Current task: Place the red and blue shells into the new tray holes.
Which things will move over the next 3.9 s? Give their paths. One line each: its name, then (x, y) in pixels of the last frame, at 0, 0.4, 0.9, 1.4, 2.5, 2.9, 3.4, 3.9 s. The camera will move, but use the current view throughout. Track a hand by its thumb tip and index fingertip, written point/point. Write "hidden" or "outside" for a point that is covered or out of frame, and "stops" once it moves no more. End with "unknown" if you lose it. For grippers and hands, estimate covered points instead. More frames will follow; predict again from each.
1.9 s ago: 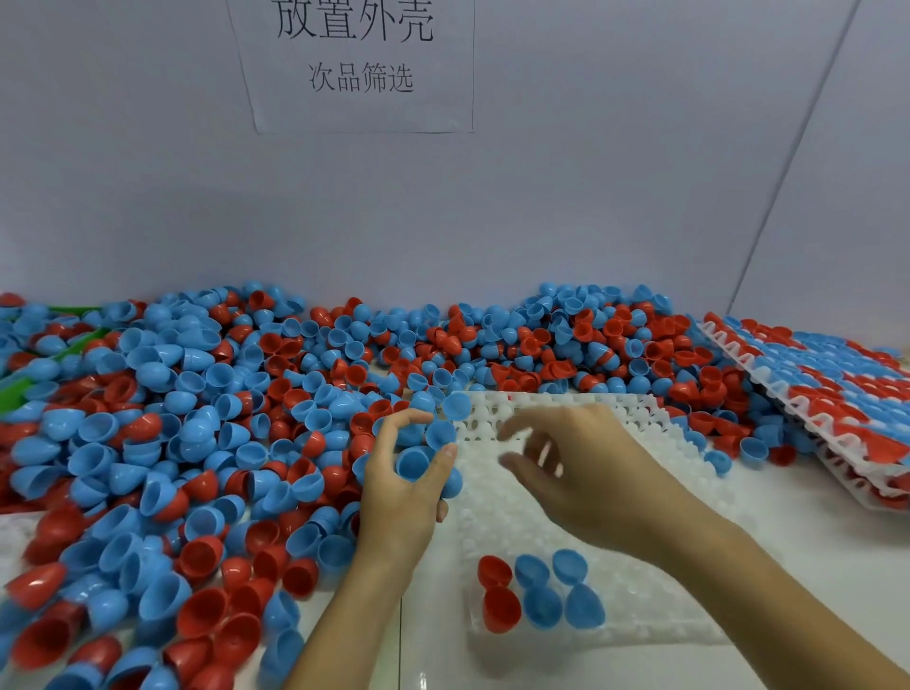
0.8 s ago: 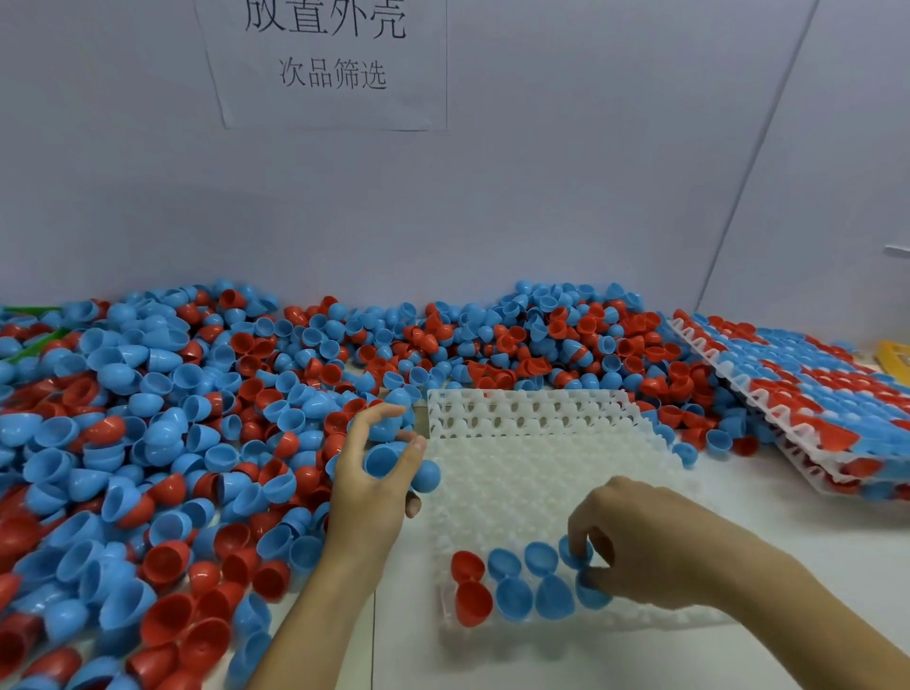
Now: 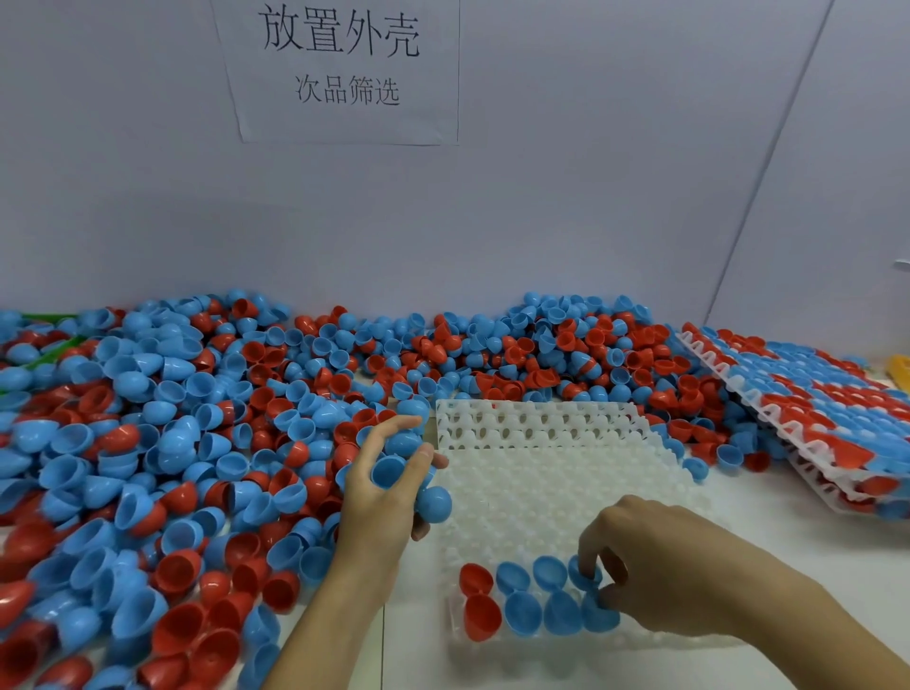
blue hinged plastic shell: (395, 458) (442, 438) (448, 429) (447, 439) (623, 592) (623, 586) (625, 595) (624, 594)
blue hinged plastic shell: (431, 504) (444, 513) (432, 508) (431, 516) (440, 496) (435, 487) stops
left hand: (429, 444)/(425, 419) (438, 445)/(456, 430) (427, 438)/(428, 421) (456, 450)/(445, 426) (422, 432)/(426, 432) (421, 442)/(424, 431) (419, 455)/(419, 435) (419, 453)/(419, 435)
right hand: (590, 591)/(566, 561) (489, 439)/(486, 415) (454, 431)/(447, 415) (451, 419)/(447, 438) (606, 596)/(592, 574) (613, 563)/(587, 548) (615, 572)/(609, 565) (610, 567)/(599, 557)

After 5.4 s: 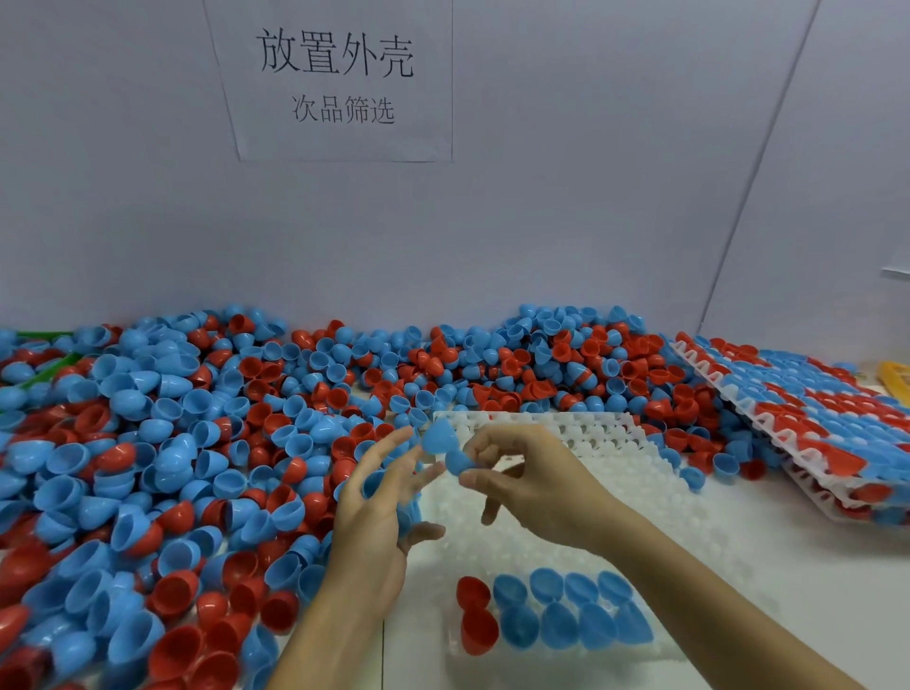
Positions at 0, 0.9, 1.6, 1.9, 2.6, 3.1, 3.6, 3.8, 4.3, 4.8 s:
blue hinged plastic shell: (448, 447) (496, 481) (661, 598) stops
blue hinged plastic shell: (404, 509) (408, 513) (449, 493) (466, 490) (542, 479) (526, 502) (589, 468) (672, 511) (709, 568) (693, 579)
left hand: (420, 456)/(417, 428) (439, 460)/(445, 464) (441, 468)/(464, 461) (451, 463)/(465, 458) (507, 517)/(480, 460) (531, 528)/(529, 489) (396, 439)/(393, 496) (426, 452)/(424, 496) (414, 458)/(421, 470) (399, 459)/(414, 467)
right hand: (458, 471)/(463, 473) (489, 483)/(483, 472) (648, 600)/(627, 570) (543, 504)/(525, 483) (536, 477)/(530, 488) (529, 493)/(518, 501) (584, 472)/(571, 469) (668, 505)/(660, 508) (696, 562)/(662, 544) (674, 563)/(686, 586)

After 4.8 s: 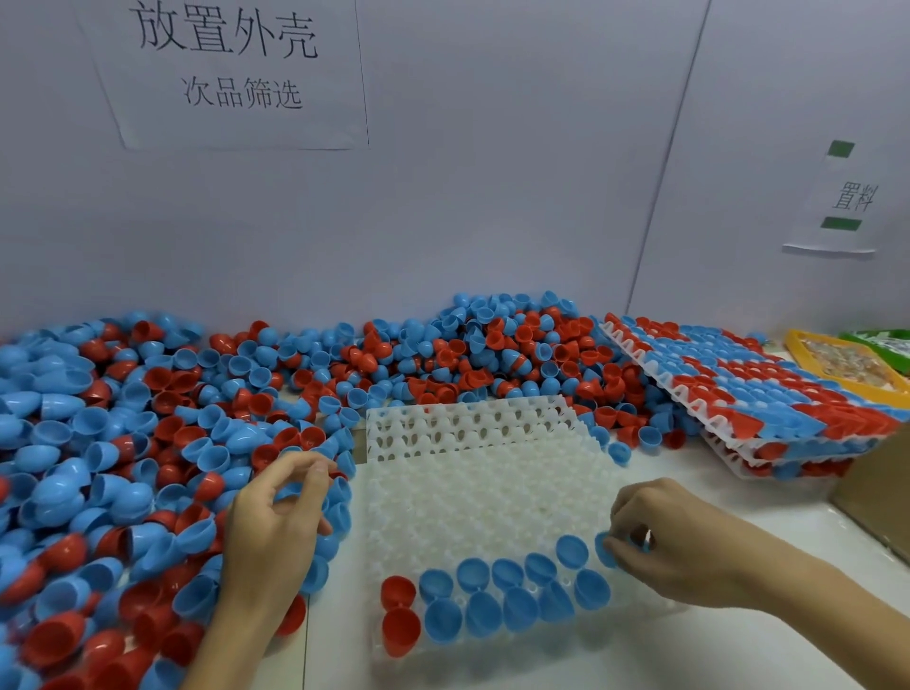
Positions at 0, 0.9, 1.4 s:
blue hinged plastic shell: (613, 551) (614, 562) (614, 571)
right hand: (595, 538)/(608, 557) (612, 556)/(573, 515) (599, 570)/(559, 531)

